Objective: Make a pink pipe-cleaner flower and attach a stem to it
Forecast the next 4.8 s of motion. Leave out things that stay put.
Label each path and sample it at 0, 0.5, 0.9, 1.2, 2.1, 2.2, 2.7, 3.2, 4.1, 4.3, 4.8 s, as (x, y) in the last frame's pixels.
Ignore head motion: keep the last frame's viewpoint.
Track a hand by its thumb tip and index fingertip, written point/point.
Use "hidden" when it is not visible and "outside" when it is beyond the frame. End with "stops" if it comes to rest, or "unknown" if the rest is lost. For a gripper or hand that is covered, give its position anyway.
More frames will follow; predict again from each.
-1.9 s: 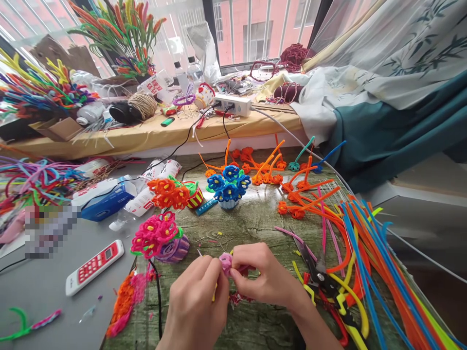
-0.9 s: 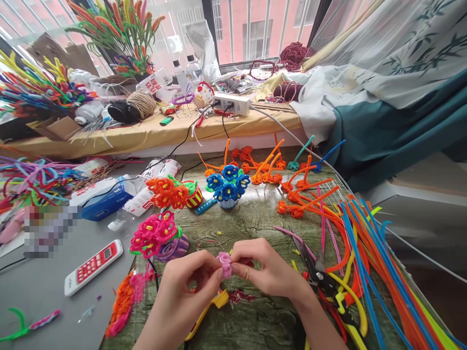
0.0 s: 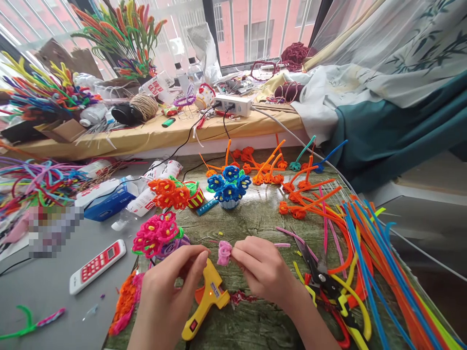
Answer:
pink pipe-cleaner flower: (225, 253) (223, 257) (224, 251) (229, 249) (230, 262) (228, 259) (232, 252) (237, 272) (233, 260) stops
left hand: (211, 258)/(212, 259) (224, 263)/(223, 273) (215, 260)/(219, 275) (219, 262)/(222, 267) (222, 264)/(220, 286) (219, 263)/(220, 284) (212, 267)/(213, 258) (238, 275)/(235, 261) (222, 277)/(228, 271) (221, 272)/(229, 267) (220, 270)/(237, 271)
right hand: (241, 255)/(228, 265) (225, 257)/(222, 263) (229, 257)/(229, 267) (233, 253)/(234, 264) (236, 263)/(238, 275) (236, 267)/(236, 278) (236, 255)/(232, 257) (229, 275)/(227, 269) (235, 263)/(236, 269) (233, 262)/(238, 269) (237, 262)/(245, 273)

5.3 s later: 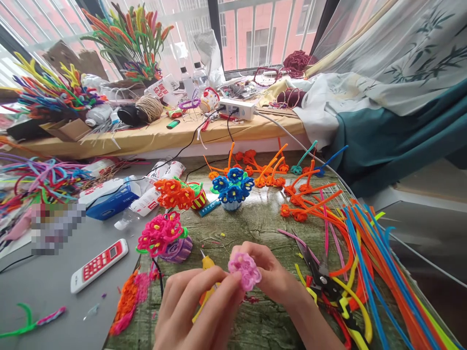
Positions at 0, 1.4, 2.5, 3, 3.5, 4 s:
pink pipe-cleaner flower: (244, 270) (241, 262) (243, 286) (235, 273) (229, 281) (220, 313)
left hand: (228, 285)/(236, 278) (230, 275)/(240, 270) (252, 295)/(243, 267) (224, 277)/(226, 280) (221, 292)/(224, 297) (217, 305)/(221, 305)
right hand: (249, 276)/(241, 276) (242, 268)/(245, 274) (244, 284)/(237, 292) (260, 282)/(236, 273) (224, 298)/(220, 298) (222, 309)/(220, 290)

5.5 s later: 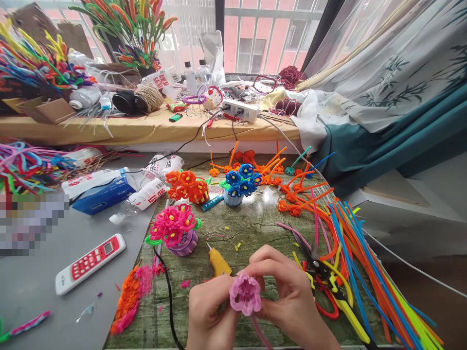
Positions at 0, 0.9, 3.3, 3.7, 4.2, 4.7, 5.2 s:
pink pipe-cleaner flower: (245, 294) (250, 284) (269, 272) (271, 271) (264, 265) stops
left hand: (248, 293)/(258, 305) (239, 290)/(258, 284) unknown
right hand: (239, 306)/(239, 282) (255, 292)/(260, 290) (265, 290)/(260, 303) (266, 284)/(271, 318) (261, 276)/(267, 295) (269, 276)/(260, 268) (278, 282)/(265, 269)

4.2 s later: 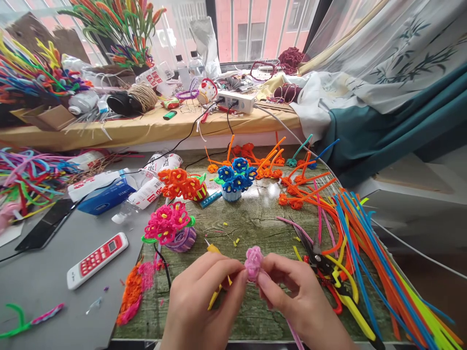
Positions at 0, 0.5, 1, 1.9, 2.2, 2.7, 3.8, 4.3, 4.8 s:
pink pipe-cleaner flower: (253, 263) (250, 265) (251, 265) (250, 259) (254, 261) (259, 275) (254, 295) stops
left hand: (242, 275)/(247, 279) (242, 275)/(248, 281) (243, 280)/(252, 282) (250, 284)/(261, 280) (246, 283)/(256, 279) (259, 287)/(268, 284) (247, 273)/(252, 277) (243, 281)/(249, 287) (241, 276)/(246, 285)
right hand: (250, 275)/(257, 293) (256, 275)/(248, 266) (266, 281)/(253, 267) (264, 277)/(259, 267) (268, 274)/(264, 270) (263, 281)/(259, 277) (253, 275)/(261, 290) (256, 281)/(255, 289) (256, 280)/(259, 296)

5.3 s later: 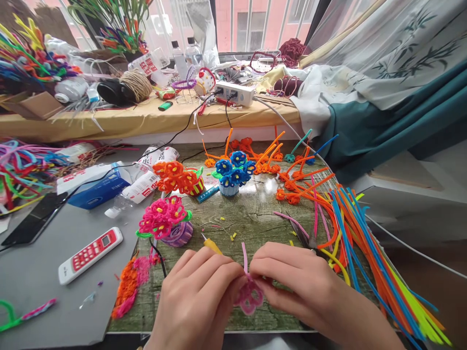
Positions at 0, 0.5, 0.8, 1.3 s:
pink pipe-cleaner flower: (249, 294) (250, 302) (254, 311) (256, 295)
left hand: (235, 277)/(245, 282) (236, 278)/(245, 287) (241, 282)/(249, 293) (238, 278)/(242, 291)
right hand: (251, 282)/(251, 292) (247, 280)/(255, 297) (249, 287)/(258, 302) (270, 324)/(246, 283)

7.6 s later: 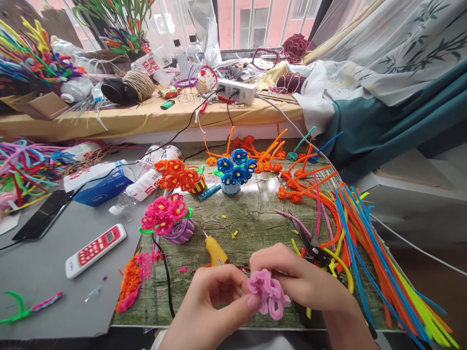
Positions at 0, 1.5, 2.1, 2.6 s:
pink pipe-cleaner flower: (268, 293) (255, 271) (248, 268) (252, 270)
left hand: (273, 298)/(261, 312) (256, 276)/(248, 289) (253, 272)/(248, 286) (255, 276)/(253, 296)
right hand: (249, 276)/(263, 306) (249, 283)/(246, 292) (253, 273)/(244, 282) (249, 279)/(249, 263)

